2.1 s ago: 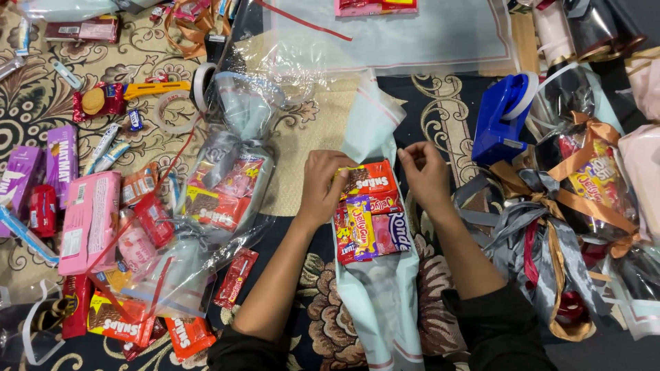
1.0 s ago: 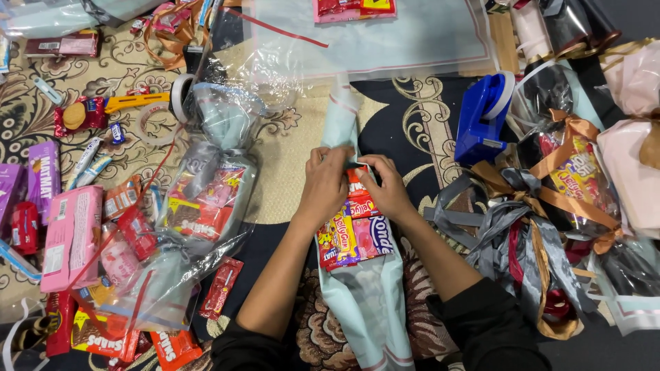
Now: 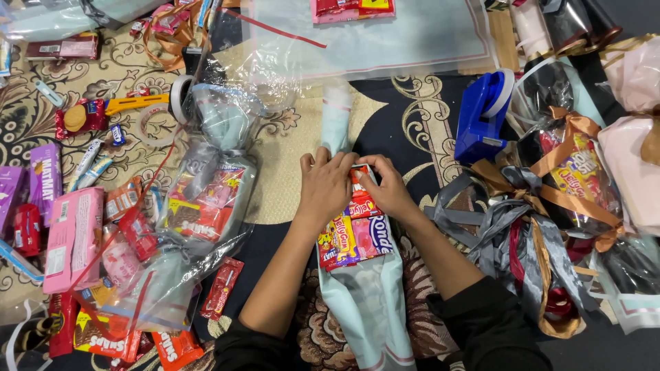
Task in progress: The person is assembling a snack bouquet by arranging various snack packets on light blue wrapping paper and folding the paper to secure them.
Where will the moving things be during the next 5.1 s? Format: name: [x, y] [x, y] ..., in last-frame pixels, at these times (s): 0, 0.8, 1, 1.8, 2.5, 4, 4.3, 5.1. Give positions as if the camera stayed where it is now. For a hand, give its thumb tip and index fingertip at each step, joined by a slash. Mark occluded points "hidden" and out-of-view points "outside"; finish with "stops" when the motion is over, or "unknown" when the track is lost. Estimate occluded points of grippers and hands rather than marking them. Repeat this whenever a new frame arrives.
left hand: [346, 174]/[357, 163] [349, 176]/[347, 171] [353, 175]/[348, 172] [351, 172]/[346, 171] [344, 175]/[346, 158] [342, 172]/[346, 167] [343, 172]/[345, 167] [339, 171]/[343, 152]
right hand: [359, 176]/[360, 164] [374, 165]/[360, 162] [373, 165]/[371, 157] [365, 174]/[367, 159] [416, 139]/[415, 132] [474, 166]/[478, 187] [452, 171]/[451, 182] [360, 157]/[365, 142]

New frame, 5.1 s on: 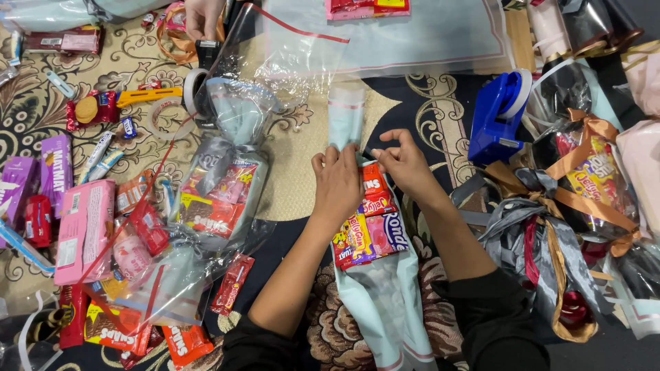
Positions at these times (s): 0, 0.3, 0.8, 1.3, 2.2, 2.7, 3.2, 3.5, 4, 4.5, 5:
snack bouquet in light blue wrapping paper: [367, 217] [367, 218] [368, 218] [367, 217] [369, 217] [363, 216] [354, 206] [359, 205] [393, 177] [361, 206] [350, 217]
clear cellophane sheet with red border: [213, 160] [213, 160] [213, 160] [213, 160] [213, 160] [213, 160] [213, 160] [213, 160] [213, 160] [200, 160] [191, 173]
left hand: [354, 169]/[358, 150] [355, 169]/[359, 148] [358, 171]/[361, 167] [358, 170]/[363, 167] [355, 173]/[361, 159] [330, 184]/[320, 189] [340, 175]/[333, 153] [354, 189]/[337, 161] [369, 201]/[373, 186] [310, 154]/[310, 116] [354, 196]/[351, 173]
right hand: [375, 155]/[380, 140] [371, 159]/[375, 146] [370, 166]/[371, 157] [375, 177]/[381, 174] [372, 187]/[370, 163] [370, 185]/[368, 164] [378, 182]/[390, 168] [384, 183]/[392, 168] [394, 154]/[409, 132] [368, 189]/[361, 157] [381, 230]/[381, 224]

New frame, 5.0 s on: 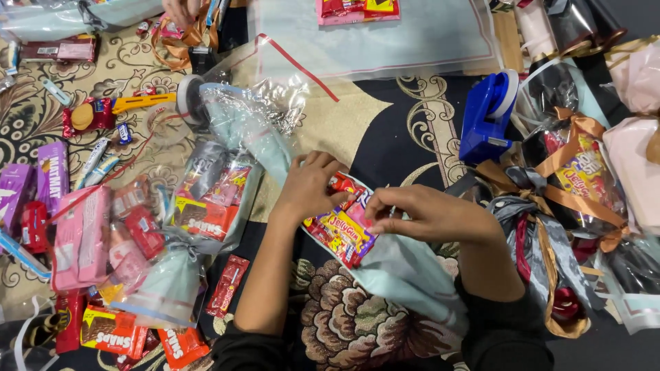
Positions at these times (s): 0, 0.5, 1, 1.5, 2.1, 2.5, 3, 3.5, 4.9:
snack bouquet in light blue wrapping paper: [343, 217] [334, 183] [338, 193] [348, 196] [354, 210] stops
left hand: [348, 196]/[345, 174] [328, 162]/[307, 158] [307, 189]/[298, 206] [325, 196]/[315, 180] [318, 173]/[325, 167] [315, 160]/[316, 167] [318, 164]/[327, 154] [319, 164]/[332, 157] [321, 158]/[326, 160]
right hand: [372, 228]/[372, 222] [372, 234]/[380, 236] [382, 178]/[385, 180] [374, 171]/[384, 172] [373, 172]/[383, 178] [353, 161]/[358, 152] [344, 171]/[333, 165] [347, 172]/[335, 167] [347, 108]/[359, 121]

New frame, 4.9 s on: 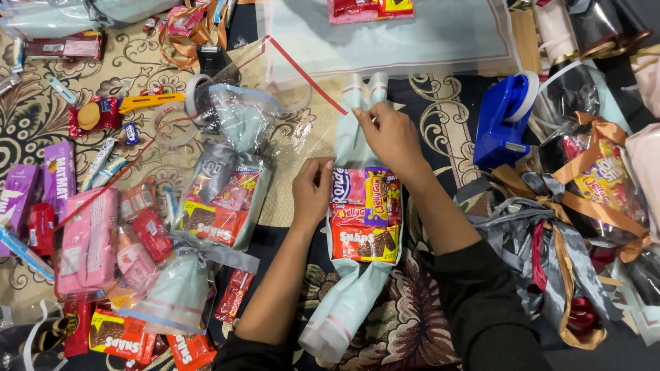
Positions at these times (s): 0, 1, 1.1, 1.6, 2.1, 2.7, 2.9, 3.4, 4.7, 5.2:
left hand: [331, 162]/[336, 163] [327, 173]/[349, 165] [330, 173]/[350, 165] [334, 174]/[356, 172] [335, 176]/[356, 170] [330, 168]/[356, 168] [337, 175]/[359, 170] [352, 193]/[357, 172] [351, 187]/[359, 172] [352, 188]/[359, 171]
right hand: [358, 109]/[370, 123] [368, 175]/[362, 170] [369, 175]/[364, 170] [367, 176]/[362, 173] [369, 172]/[363, 167] [362, 176]/[363, 173] [368, 174]/[364, 171] [386, 171]/[380, 164] [524, 127]/[516, 143] [507, 155]/[525, 183]

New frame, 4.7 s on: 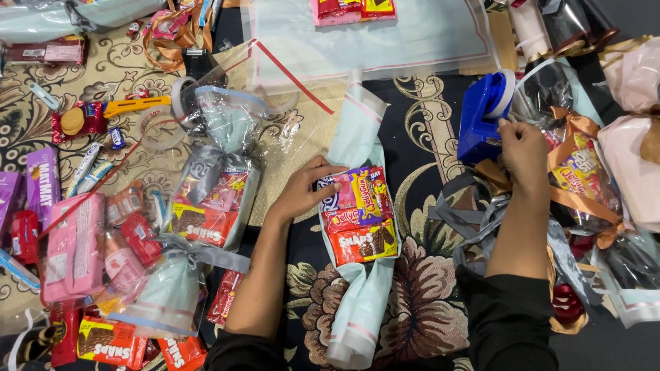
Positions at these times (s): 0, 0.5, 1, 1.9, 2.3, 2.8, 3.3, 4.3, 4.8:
left hand: [339, 184]/[346, 168] [339, 184]/[347, 168] [338, 184]/[346, 169] [339, 183]/[346, 167] [339, 188]/[345, 163] [341, 190]/[335, 155] [340, 189]/[332, 154] [335, 191]/[330, 174] [334, 192]/[328, 177]
right hand: [502, 121]/[496, 137] [488, 148]/[505, 175] [495, 152]/[510, 172] [477, 160]/[479, 174] [420, 170]/[415, 176] [347, 174]/[346, 176] [343, 174]/[345, 174] stops

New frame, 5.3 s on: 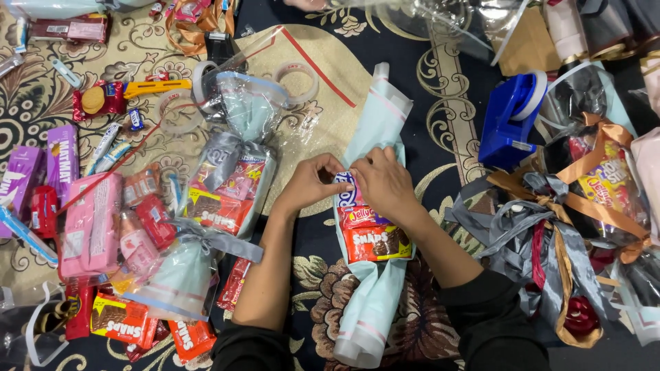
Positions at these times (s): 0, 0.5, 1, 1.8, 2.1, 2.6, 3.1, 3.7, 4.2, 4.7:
left hand: [351, 187]/[343, 172] [359, 171]/[371, 162] [376, 184]/[382, 174] [362, 166]/[372, 151] [362, 167]/[387, 153] [370, 156]/[369, 153] [367, 163]/[363, 161] [363, 164]/[360, 157] [357, 167]/[359, 166] [346, 158]/[343, 144]
right hand: [354, 171]/[356, 171] [419, 149]/[419, 147] [397, 168]/[396, 157] [392, 169]/[384, 160] [390, 168]/[381, 160] [376, 171]/[383, 159] [376, 172]/[379, 160] [383, 173]/[376, 170] [383, 174]/[367, 168] [382, 174]/[372, 157]

